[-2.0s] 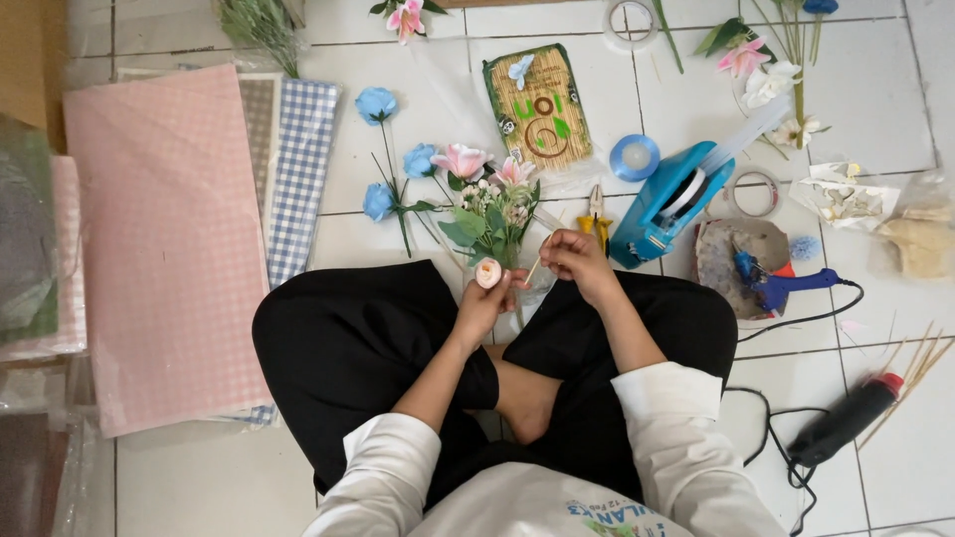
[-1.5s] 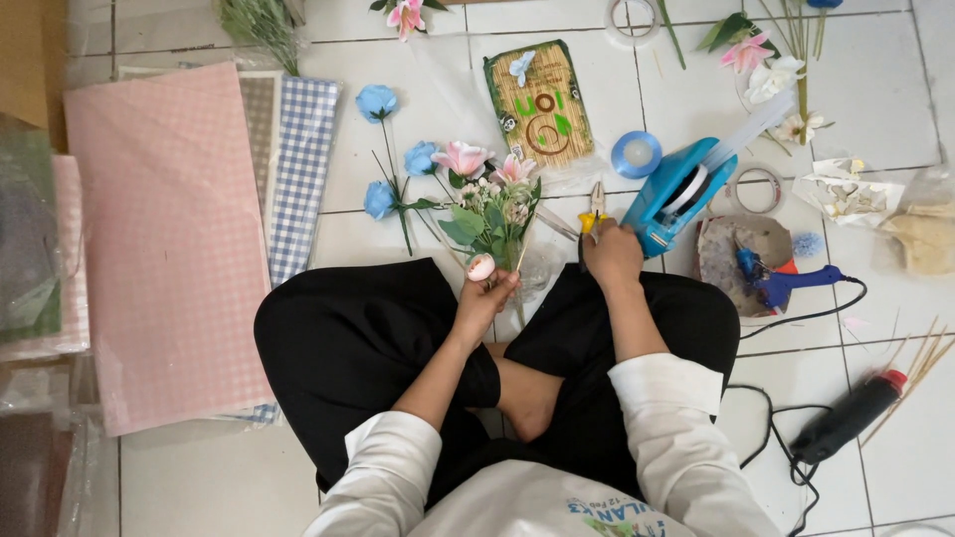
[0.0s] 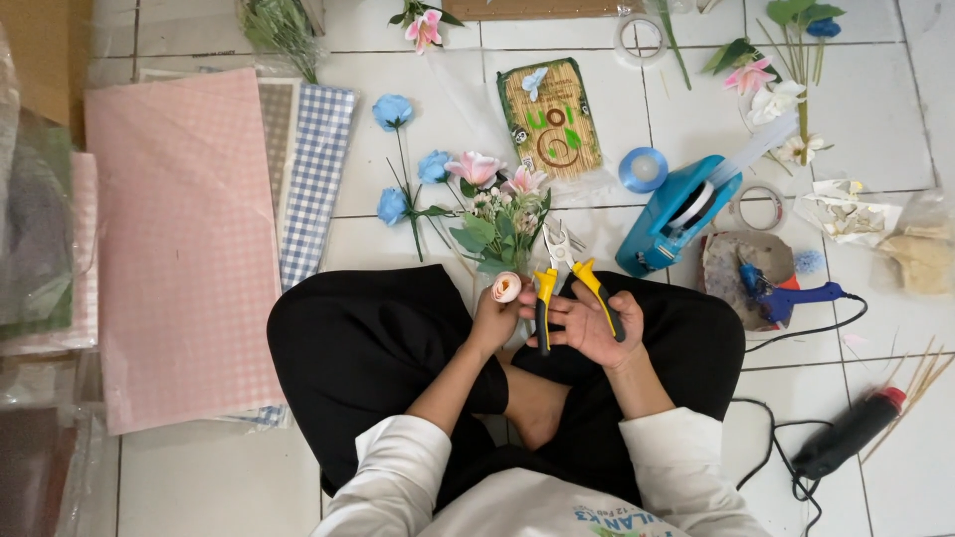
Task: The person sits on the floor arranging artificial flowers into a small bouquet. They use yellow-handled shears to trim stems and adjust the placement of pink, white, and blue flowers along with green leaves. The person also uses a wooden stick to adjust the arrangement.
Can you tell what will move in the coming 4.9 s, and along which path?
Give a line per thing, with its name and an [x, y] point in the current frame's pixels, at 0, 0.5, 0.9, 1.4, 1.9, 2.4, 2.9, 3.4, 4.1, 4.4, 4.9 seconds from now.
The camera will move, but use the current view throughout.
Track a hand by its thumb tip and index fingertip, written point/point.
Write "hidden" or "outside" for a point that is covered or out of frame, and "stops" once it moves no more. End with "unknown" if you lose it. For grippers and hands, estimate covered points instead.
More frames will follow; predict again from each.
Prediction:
pale pink rosebud: [506, 286] [509, 292] [512, 296] [512, 298] [511, 299] [514, 299] [516, 297] [497, 283] [480, 269] [458, 263] [462, 262]
thin wooden stick: [516, 251] [535, 256] [542, 263] hidden hidden hidden hidden [530, 267] [525, 284] [534, 277] [524, 296]
yellow-handled shears: [564, 273] [561, 270] [564, 275] [555, 280] [554, 279] [554, 282] [559, 281] [580, 255] [566, 232] stops
left hand: [526, 289]/[531, 282] [524, 300]/[535, 288] [530, 300]/[540, 295] [537, 313]/[539, 316] [538, 311]/[540, 311] [527, 307]/[536, 299] [530, 301]/[536, 302] [526, 286]/[530, 297] [500, 266]/[519, 285] [490, 270]/[492, 265] [487, 259]/[517, 265]
right hand: [621, 302]/[599, 309] [618, 302]/[598, 309] [614, 308]/[598, 315] [589, 320]/[581, 318] [584, 316]/[573, 311] [566, 302]/[533, 303] [559, 282]/[534, 300] [557, 274]/[597, 261] [530, 280]/[527, 277] [528, 278]/[521, 275] [518, 287]/[510, 284]

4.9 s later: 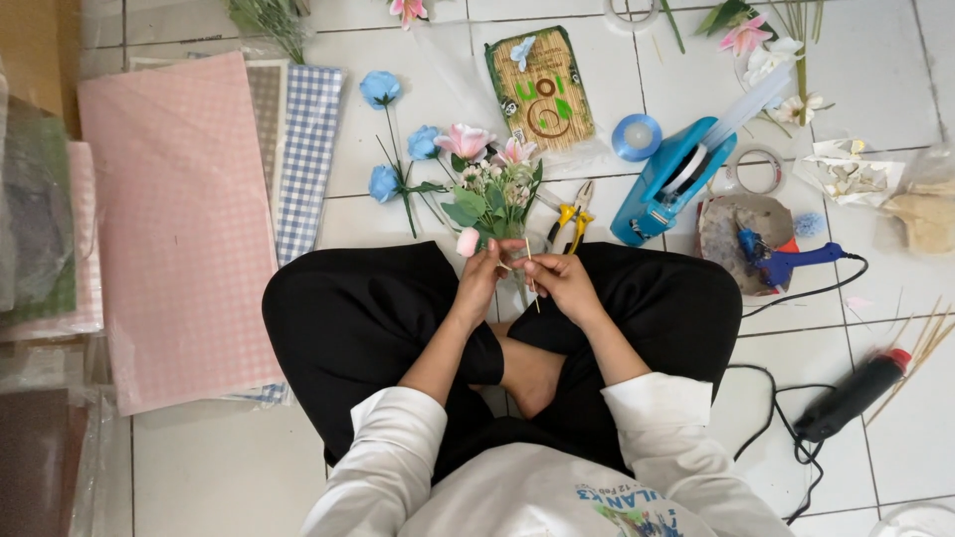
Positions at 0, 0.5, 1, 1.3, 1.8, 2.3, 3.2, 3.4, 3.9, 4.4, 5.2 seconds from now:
pale pink rosebud: [467, 242] [502, 224] [497, 222] [501, 220] [496, 215] [597, 178] [623, 177] [628, 176] [627, 167] [673, 156] [619, 209]
thin wooden stick: [531, 274] [531, 276] [530, 284] [534, 286] [524, 257] [628, 217] hidden hidden hidden [686, 204] [678, 261]
left hand: [493, 237]/[523, 242] [523, 254]/[526, 247] [518, 254]/[516, 253] [517, 252]/[514, 254] [518, 243]/[518, 243] [619, 208]/[624, 210] [671, 198]/[669, 198] [640, 208]/[637, 203] [653, 198]/[637, 203] [693, 199]/[693, 181] [652, 231]/[643, 234]
right hand: [525, 265]/[517, 262] [521, 270]/[518, 268] [521, 272]/[514, 277] [521, 274]/[515, 282] [528, 260]/[522, 256] [635, 215]/[632, 212] [670, 218]/[665, 215] [668, 205]/[664, 203] [667, 199]/[657, 198] [687, 207]/[680, 214] [647, 221]/[659, 240]

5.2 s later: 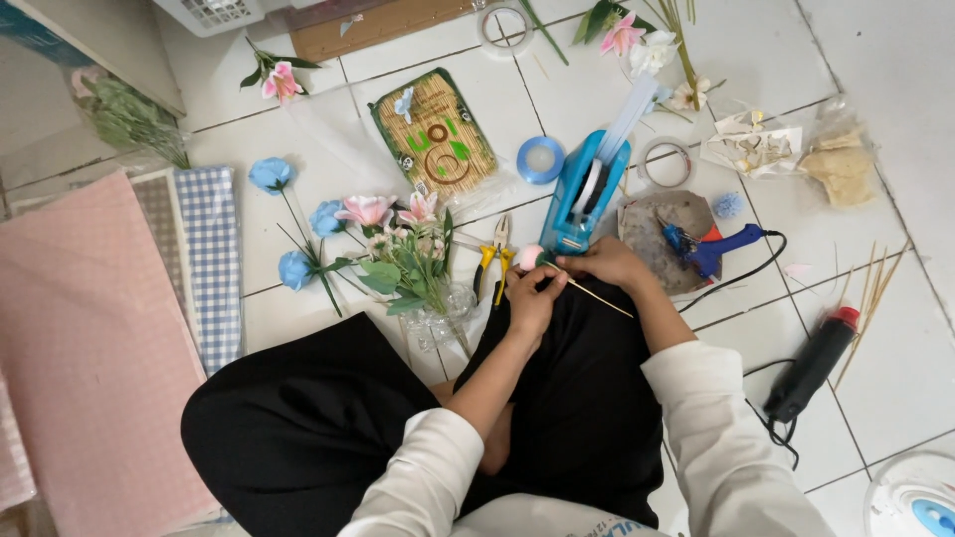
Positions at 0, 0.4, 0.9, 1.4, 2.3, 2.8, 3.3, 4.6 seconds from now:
pale pink rosebud: [528, 257] [530, 259] [480, 249] [419, 316] [413, 312] [422, 312] [479, 342] [409, 308]
thin wooden stick: [597, 297] [594, 288] [548, 315] hidden hidden hidden [458, 446] hidden
left hand: [565, 272]/[558, 276] [568, 270]/[560, 274] [522, 283]/[517, 284] [472, 345]/[472, 352] [450, 359]/[451, 379] [450, 362]/[448, 378] [463, 391]/[476, 392] [444, 368]/[440, 385]
right hand: [559, 263]/[577, 275] [560, 264]/[583, 270] [554, 289]/[533, 317] [469, 344]/[462, 352] [463, 364]/[464, 375] [457, 373]/[462, 381] [457, 395]/[457, 381] [455, 372]/[457, 383]

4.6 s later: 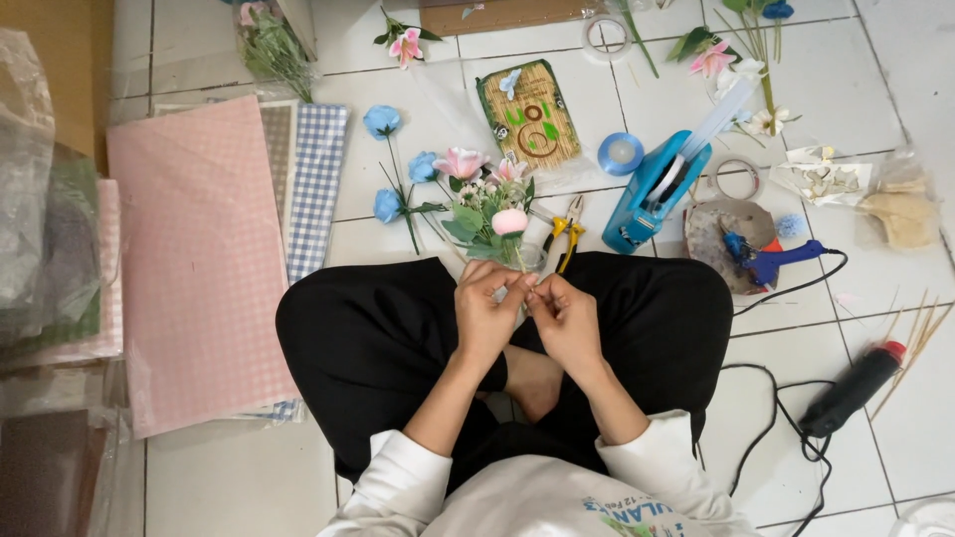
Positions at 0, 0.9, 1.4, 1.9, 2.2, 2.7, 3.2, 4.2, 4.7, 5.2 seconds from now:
pale pink rosebud: [509, 222] [500, 239] [501, 241] [500, 226] [488, 242] [492, 236] [486, 248] [481, 239] [543, 186] [538, 181]
thin wooden stick: hidden [520, 286] [514, 278] [509, 271] [508, 276] [492, 275] [496, 279] [490, 304] [543, 231] [538, 225]
leafy flower bunch with pink lily: [492, 209] [492, 209] [492, 209] [492, 209] [492, 209] [492, 209] [492, 209] [492, 209] [492, 209] [472, 241]
left hand: [534, 275]/[528, 289] [533, 283]/[528, 298] [526, 282]/[522, 281] [518, 274]/[523, 270] [528, 279]/[527, 267] [501, 276]/[514, 276] [499, 277]/[516, 282] [488, 276]/[499, 278] [481, 261]/[487, 261] [495, 291]/[468, 294]
right hand: [531, 294]/[532, 303] [523, 311]/[523, 314] [525, 296]/[528, 301] [517, 297]/[518, 303] [520, 294]/[522, 299] [502, 301]/[500, 306] [503, 305]/[503, 308] [494, 318]/[491, 318] [545, 253]/[544, 253] [542, 250]/[539, 250]

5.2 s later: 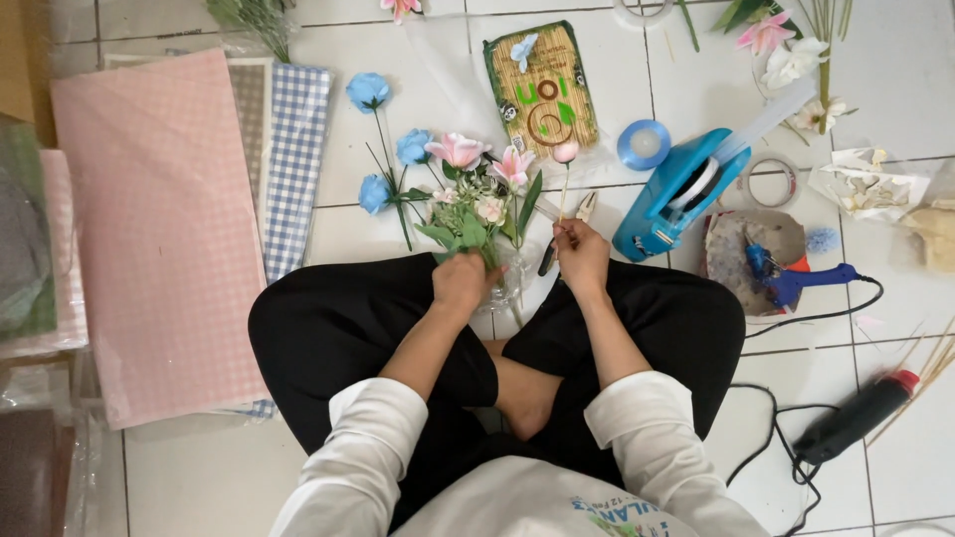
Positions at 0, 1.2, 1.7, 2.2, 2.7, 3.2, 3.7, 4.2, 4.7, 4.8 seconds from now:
pale pink rosebud: [566, 151] [600, 194] stops
yellow-handled shears: [575, 225] [554, 247] [529, 261] [531, 245] [558, 242] [509, 300] [502, 304] [507, 305] [516, 295] [516, 294]
leafy flower bunch with pink lily: [483, 215] [468, 202] [522, 216] [501, 210] [485, 207] [479, 204] [484, 205] stops
left hand: [506, 273]/[475, 272] [485, 244]/[472, 239] [520, 255]/[517, 244] [497, 241]/[486, 240] [479, 236]/[471, 230] [465, 237]/[459, 231] [464, 240]/[467, 227] [480, 227]/[472, 232] stops
right hand: [561, 229]/[558, 228] [544, 258]/[548, 251] [512, 268]/[521, 266] [510, 262]/[519, 259] [542, 246]/[543, 242] [512, 291]/[513, 309] [507, 294]/[519, 309] [518, 288]/[537, 301] [534, 276]/[548, 292] [535, 280]/[547, 294]

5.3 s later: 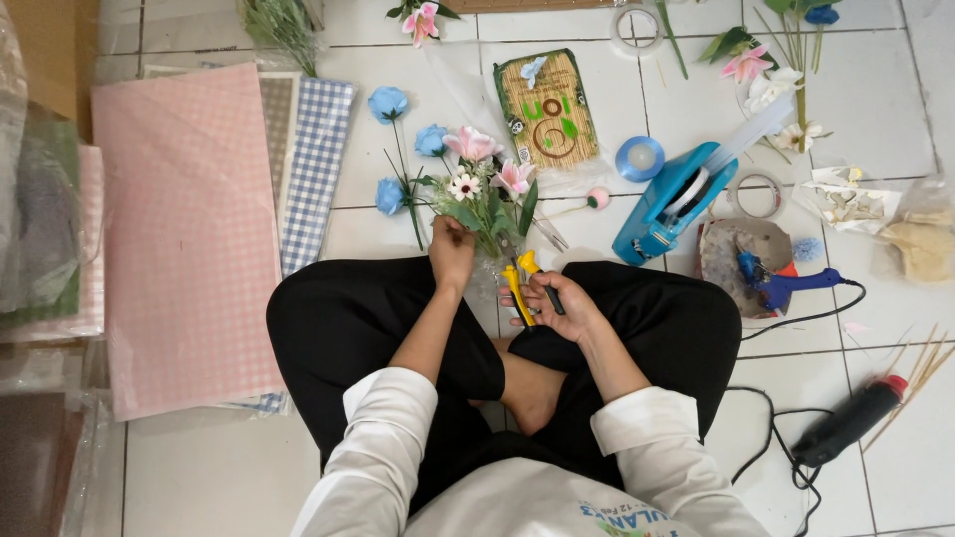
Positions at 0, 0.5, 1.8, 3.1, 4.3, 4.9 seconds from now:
yellow-handled shears: [519, 267] [514, 271] [510, 269] [507, 278] [581, 244] [581, 244]
leafy flower bunch with pink lily: [488, 204] [486, 205] [486, 203] [489, 202] [491, 217] [482, 238]
white daisy sprig with leaves: hidden hidden hidden hidden [533, 250] [368, 161]
left hand: [466, 234]/[457, 228] [476, 244]/[475, 245] [493, 226]/[484, 223] [493, 223]/[487, 217] [528, 278]/[518, 271] [397, 192]/[398, 196]
right hand: [530, 273]/[543, 290] [530, 259]/[536, 293] [526, 264]/[532, 291] [495, 286]/[495, 299] [525, 296]/[530, 288] [518, 286]/[525, 288]

